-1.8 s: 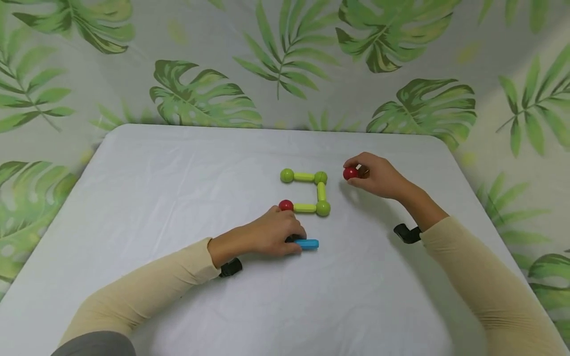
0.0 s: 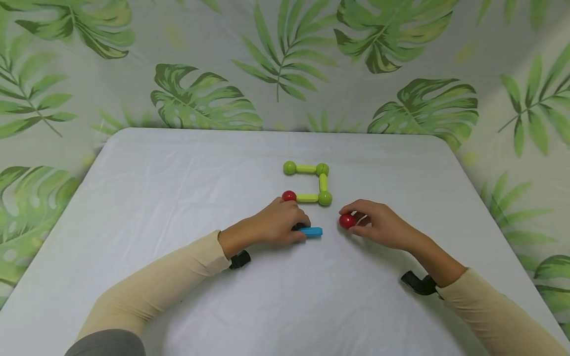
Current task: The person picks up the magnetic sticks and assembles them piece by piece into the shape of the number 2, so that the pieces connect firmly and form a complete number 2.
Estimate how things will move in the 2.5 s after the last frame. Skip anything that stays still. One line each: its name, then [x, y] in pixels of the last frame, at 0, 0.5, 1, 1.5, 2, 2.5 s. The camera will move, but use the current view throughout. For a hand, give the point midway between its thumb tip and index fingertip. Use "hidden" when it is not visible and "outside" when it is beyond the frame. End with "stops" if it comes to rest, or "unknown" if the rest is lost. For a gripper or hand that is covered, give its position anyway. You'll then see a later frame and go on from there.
red magnetic ball: [346, 222] [339, 229] [331, 231] stops
right hand: [348, 222] [341, 229] [334, 231] stops

